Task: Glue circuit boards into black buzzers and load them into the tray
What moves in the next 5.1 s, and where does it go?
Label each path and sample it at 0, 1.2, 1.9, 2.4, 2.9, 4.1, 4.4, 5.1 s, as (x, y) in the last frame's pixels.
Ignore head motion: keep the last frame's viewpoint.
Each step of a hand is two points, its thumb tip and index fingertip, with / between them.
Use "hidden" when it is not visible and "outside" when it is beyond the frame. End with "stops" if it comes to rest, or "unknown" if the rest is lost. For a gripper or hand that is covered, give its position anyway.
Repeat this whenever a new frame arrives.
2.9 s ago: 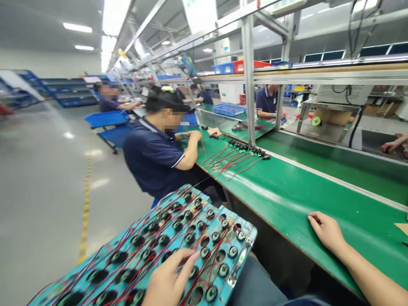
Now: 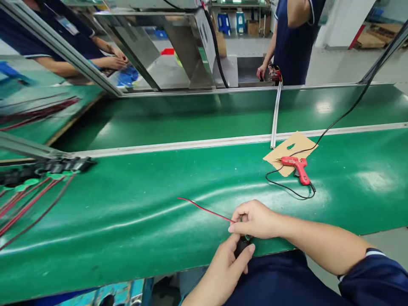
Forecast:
black buzzer with green circuit board and red wire: (243, 246) (216, 254) (200, 277) (196, 262) (191, 244) (194, 215) stops
left hand: (253, 244)/(251, 247) (224, 250)/(231, 251) (206, 272)/(218, 273) unknown
right hand: (224, 236)/(233, 232) (207, 235)/(221, 229) (232, 212)/(231, 210) (221, 205)/(219, 201) (214, 213)/(207, 214) (230, 194)/(231, 203) (235, 186)/(235, 196) (234, 206)/(235, 210)

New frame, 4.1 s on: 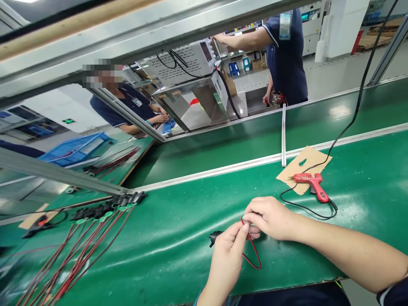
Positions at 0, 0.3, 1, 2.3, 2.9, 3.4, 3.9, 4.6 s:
left hand: (252, 224)/(258, 227) (250, 226)/(255, 223) (253, 234)/(252, 239) (254, 246)/(256, 257) (256, 247)/(259, 259) (257, 250)/(259, 263) (255, 256)/(261, 266) (253, 251)/(258, 260)
right hand: (245, 216)/(247, 224) (249, 208)/(250, 217) (250, 228)/(251, 232) (264, 248)/(260, 247) (263, 250)/(262, 250) (269, 248)/(265, 249) (264, 252)/(263, 250) (260, 238)/(258, 243)

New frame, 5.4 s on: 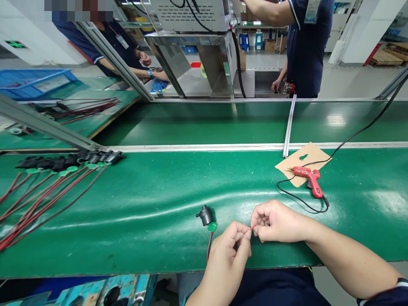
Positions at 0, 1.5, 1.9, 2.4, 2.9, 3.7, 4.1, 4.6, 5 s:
black buzzer with green circuit board and red wire: (207, 217) (191, 246) (187, 268) (158, 283) outside (152, 293) (168, 285) (207, 252) (203, 252)
left hand: (250, 232)/(250, 246) (196, 247)/(195, 243) (202, 256)/(194, 253) (163, 276)/(177, 271) outside/(154, 276) (155, 299)/(158, 277) (173, 291)/(181, 266) unknown
right hand: (260, 234)/(255, 232) (196, 255)/(204, 247) (201, 256)/(204, 262) (168, 266)/(172, 276) outside/(164, 301) (176, 281)/(174, 289) (187, 267)/(188, 277) (237, 230)/(233, 221) (314, 181)/(317, 180)

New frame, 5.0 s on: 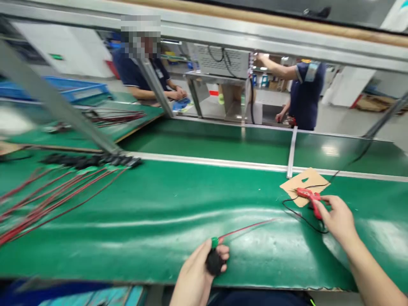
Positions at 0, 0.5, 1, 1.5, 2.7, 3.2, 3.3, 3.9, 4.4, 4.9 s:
black buzzer with green circuit board and red wire: (214, 260) (191, 266) (205, 265) (231, 253) (240, 258) (241, 257) (241, 257) (240, 259) stops
red hot glue gun: (312, 198) (312, 198) (313, 196) (314, 194) (263, 237) stops
left hand: (217, 243)/(221, 244) (187, 249)/(195, 244) (196, 249)/(203, 247) (225, 237)/(231, 238) (234, 240)/(242, 239) (236, 241)/(245, 240) (235, 240)/(243, 240) (235, 239)/(245, 242) (235, 240)/(241, 245) (234, 242)/(243, 247)

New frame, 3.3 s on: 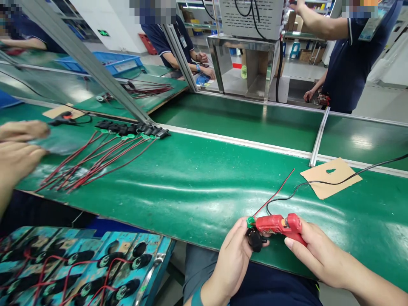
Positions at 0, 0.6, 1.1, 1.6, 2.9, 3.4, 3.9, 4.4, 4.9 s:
black buzzer with green circuit board and red wire: (254, 237) (254, 239) (253, 239) (252, 240) (251, 237) (253, 240) (251, 245) (255, 252) (255, 254)
red hot glue gun: (283, 226) (285, 226) (284, 224) (285, 226) hidden (400, 214) stops
left hand: (251, 221)/(258, 222) (250, 219)/(259, 223) (250, 220)/(255, 225) (249, 221)/(257, 227) (249, 219)/(255, 228) (248, 224)/(255, 232) (249, 235)/(258, 242) (259, 257)/(262, 246) (259, 260)/(262, 249)
right hand: (288, 241)/(278, 232) (291, 241)/(284, 239) (290, 239)/(278, 229) (291, 241)/(279, 228) unknown

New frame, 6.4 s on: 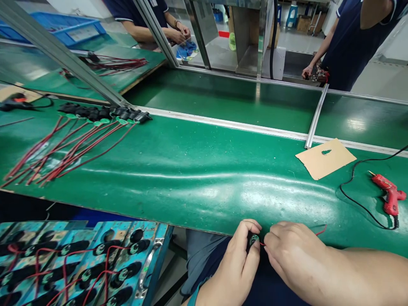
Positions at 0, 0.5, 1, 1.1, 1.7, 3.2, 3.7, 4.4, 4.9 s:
black buzzer with green circuit board and red wire: (253, 241) (256, 243) (260, 243) (259, 242) (255, 240) (250, 234) (248, 237) (251, 235) (236, 228)
left hand: (254, 239)/(260, 234) (256, 243)/(263, 240) (262, 242)/(267, 244) (261, 238)/(267, 240) (257, 235)/(263, 234) (250, 233)/(257, 223) (248, 234)/(255, 228) (250, 225)/(258, 234) (229, 224)/(239, 219)
right hand: (270, 253)/(270, 255) (268, 252)/(266, 255) (275, 257)/(274, 259) (275, 256)/(271, 255) (263, 253)/(261, 253) (261, 235)/(268, 243) (292, 176)/(286, 175) (273, 250)/(268, 259) (351, 205)/(349, 217)

